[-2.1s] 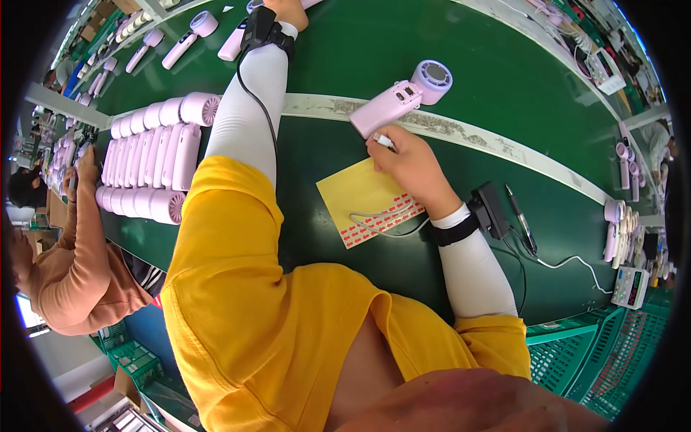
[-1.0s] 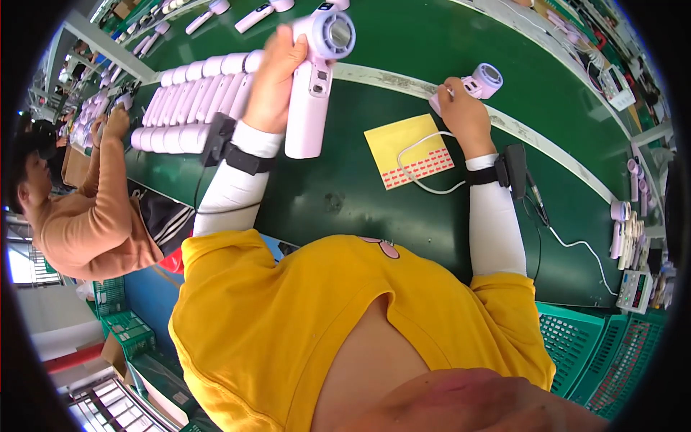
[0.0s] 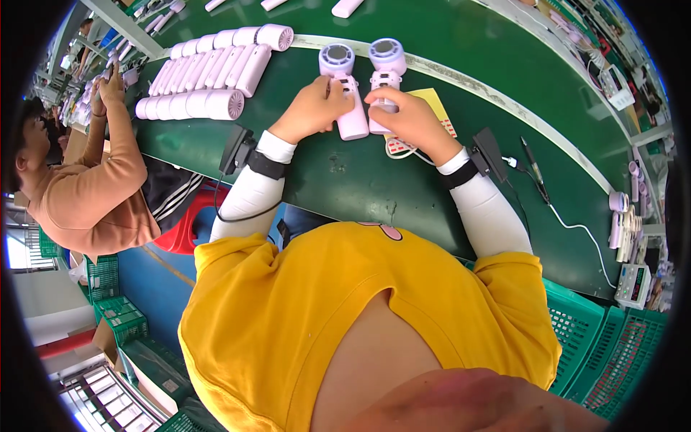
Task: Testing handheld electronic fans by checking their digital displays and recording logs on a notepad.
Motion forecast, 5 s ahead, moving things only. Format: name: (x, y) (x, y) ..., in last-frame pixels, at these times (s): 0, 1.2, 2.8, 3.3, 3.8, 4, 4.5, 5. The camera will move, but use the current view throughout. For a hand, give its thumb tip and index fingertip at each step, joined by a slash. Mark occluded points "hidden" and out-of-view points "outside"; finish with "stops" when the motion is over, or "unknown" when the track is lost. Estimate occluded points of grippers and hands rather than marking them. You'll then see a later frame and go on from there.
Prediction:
lilac handheld fan: (344, 91) (320, 77) (154, 78) (159, 74) stops
lilac handheld fan: (384, 84) (367, 76) (171, 61) (181, 57) stops
lilac handheld fan: (348, 6) (348, 6) (348, 6) (348, 6) (348, 6) outside outside (452, 42)
white USB charging cable: (397, 154) (405, 145) (413, 152) (416, 156) (408, 153) (414, 161) (410, 158) (469, 131)
left hand: (350, 99)/(340, 99) (354, 106)/(341, 78) (174, 63)/(161, 73) (185, 55)/(171, 57) (385, 23)/(377, 18) (368, 2)/outside outside (450, 76)/(459, 35)
right hand: (375, 112)/(375, 105) (401, 84)/(398, 78) (406, 93)/(402, 91) (404, 96)/(400, 94) (400, 97)/(396, 94) (393, 98)/(390, 96) (395, 98)/(392, 96) (500, 19)/(481, 17)

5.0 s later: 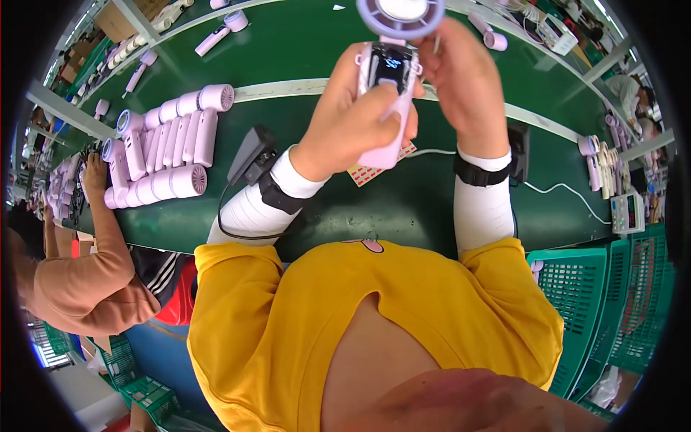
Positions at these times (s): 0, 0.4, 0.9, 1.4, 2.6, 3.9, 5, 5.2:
lilac handheld fan: (390, 76) (414, 82) (429, 96) (419, 116) (440, 104) (412, 72) (424, 63) (427, 61)
white USB charging cable: (426, 151) (442, 148) (456, 155) hidden (492, 158) (452, 164) (446, 145) (448, 145)
left hand: (396, 109)/(394, 60) (406, 136)/(414, 64) (420, 157)/(429, 81) (402, 144)/(409, 101) (421, 161)/(441, 113) (373, 107)/(416, 63) (397, 115)/(402, 38) (400, 110)/(398, 27)
right hand: (433, 28)/(413, 31) (548, 75)/outside (537, 56)/(502, 17) (505, 34)/(458, 27) (526, 62)/(510, 20) (470, 91)/(448, 106) (440, 94)/(445, 121) (440, 94)/(448, 118)

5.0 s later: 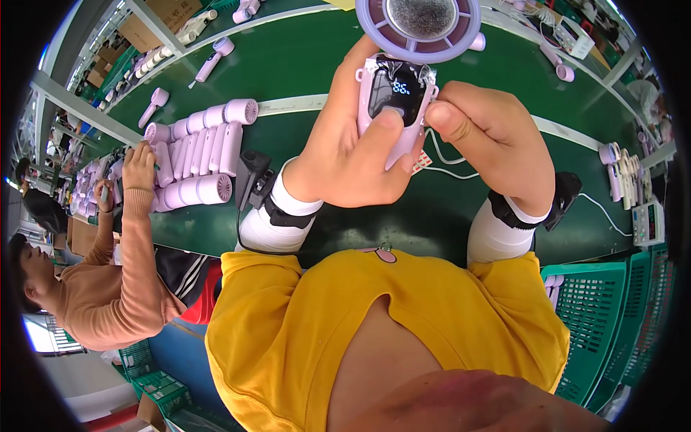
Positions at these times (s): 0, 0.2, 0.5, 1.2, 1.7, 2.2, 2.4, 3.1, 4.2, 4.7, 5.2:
lilac handheld fan: (399, 86) (396, 87) (216, 315) (360, 20) (367, 33) stops
lilac handheld fan: (213, 60) (213, 60) (213, 60) (213, 60) (213, 60) (240, 36) (246, 35) (386, 54) (434, 106) (438, 107) (436, 127)
white USB charging cable: (441, 160) (443, 160) (449, 132) (471, 124) (434, 118) (441, 115) (438, 109) (419, 123) (445, 159) (448, 160) (446, 168)
left hand: (396, 133)/(395, 58) (395, 128)/(390, 47) (177, 241)/(218, 123) (366, 48)/(356, 36) (309, 50)/(307, 44) (252, 53)/(239, 43) (253, 62)/(241, 53) (398, 93)/(394, 65) (420, 142)/(425, 111) (433, 151)/(424, 118) (418, 162)/(409, 120)
right hand: (430, 111)/(442, 137) (431, 111)/(445, 133) (523, 78)/(514, 107) (626, 119)/(595, 133) (588, 68)/(566, 97) (607, 91)/(583, 108) (606, 96)/(582, 115) (499, 29)/(484, 43) (513, 40)/(467, 17) (546, 78)/(497, 18) (499, 44)/(461, 44)

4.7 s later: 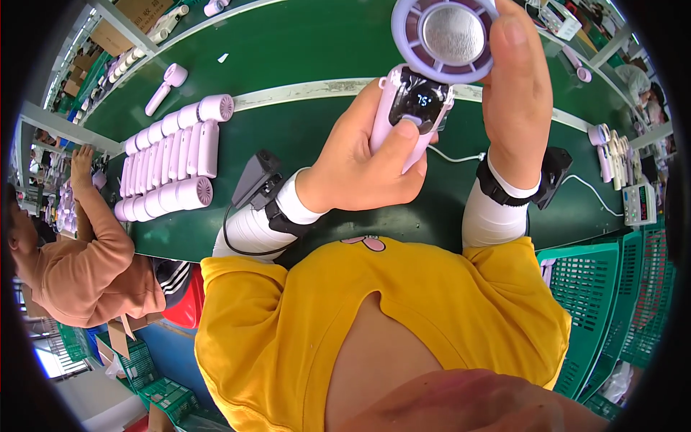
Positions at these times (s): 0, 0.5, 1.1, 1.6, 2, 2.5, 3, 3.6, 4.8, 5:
lilac handheld fan: (424, 92) (424, 113) (430, 93) (164, 340) (123, 300) (323, 64) (392, 85) (374, 63) outside (383, 6)
white USB charging cable: (445, 157) (442, 164) (440, 172) (440, 119) (391, 69) (430, 145) (443, 152) (423, 140) (482, 112) (480, 113)
left hand: (425, 143)/(413, 107) (407, 153)/(397, 109) (421, 156)/(420, 110) (244, 374)/(150, 316) (197, 423)/(111, 318) (296, 97)/(341, 48) (365, 142)/(396, 36) (359, 97)/(375, 32) (339, 21)/(331, 11) (391, 39)/(381, 27)
right hand: (554, 67)/outside (502, 28)/(457, 27) (517, 42)/(476, 10) (470, 33)/(448, 25) (408, 87)/(404, 79) (419, 80)/(412, 86) (447, 114)/(452, 133) (417, 74)/(417, 95) (642, 111)/(620, 92) (654, 139)/(636, 114)

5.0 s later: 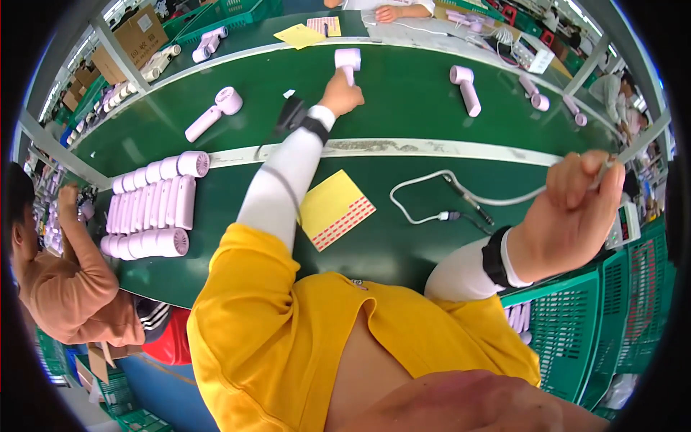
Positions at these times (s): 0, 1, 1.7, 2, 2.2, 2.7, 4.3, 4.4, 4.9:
lilac handheld fan: (347, 67) (385, 144) stops
lilac handheld fan: (214, 113) (254, 104) (248, 197) (262, 189) (267, 183) (293, 177) (229, 209) (232, 209) (258, 229)
white USB charging cable: (421, 179) (396, 191) (383, 193) (381, 192) (383, 191) (386, 194) (278, 205) (283, 201) (321, 236)
left hand: (363, 94)/(354, 82) (262, 93)/(268, 88) (304, 196)/(307, 134) (305, 201)/(306, 132) (303, 196)/(306, 130) (313, 195)/(317, 140) (213, 232)/(206, 211) (213, 233)/(198, 215) (242, 259)/(210, 240)
right hand: (617, 176)/(594, 155) (620, 201)/(583, 176) (597, 190)/(545, 167) (593, 184)/(540, 153) (594, 184)/(541, 153) (600, 190)/(549, 158) (260, 236)/(254, 215) (265, 231)/(257, 216) (278, 203)/(268, 214)

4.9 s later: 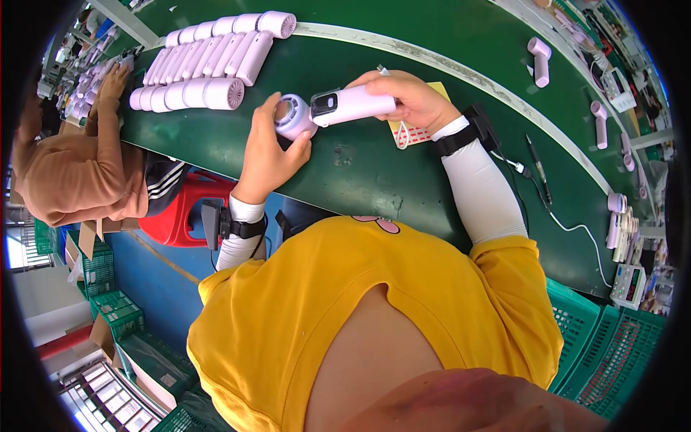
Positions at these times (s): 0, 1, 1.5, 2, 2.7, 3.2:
lilac handheld fan: (329, 107) (258, 79) (256, 70) stops
left hand: (302, 130)/(274, 98) (278, 83)/(274, 75) (281, 68)/(277, 63) (416, 48)/(414, 49) (316, 20)/(305, 15) (316, 20)/(303, 16)
right hand: (371, 82)/(352, 92) (364, 76)/(363, 92) (363, 78)/(361, 93) (371, 77)/(366, 83) (362, 92)/(363, 95) (363, 91)/(364, 95)

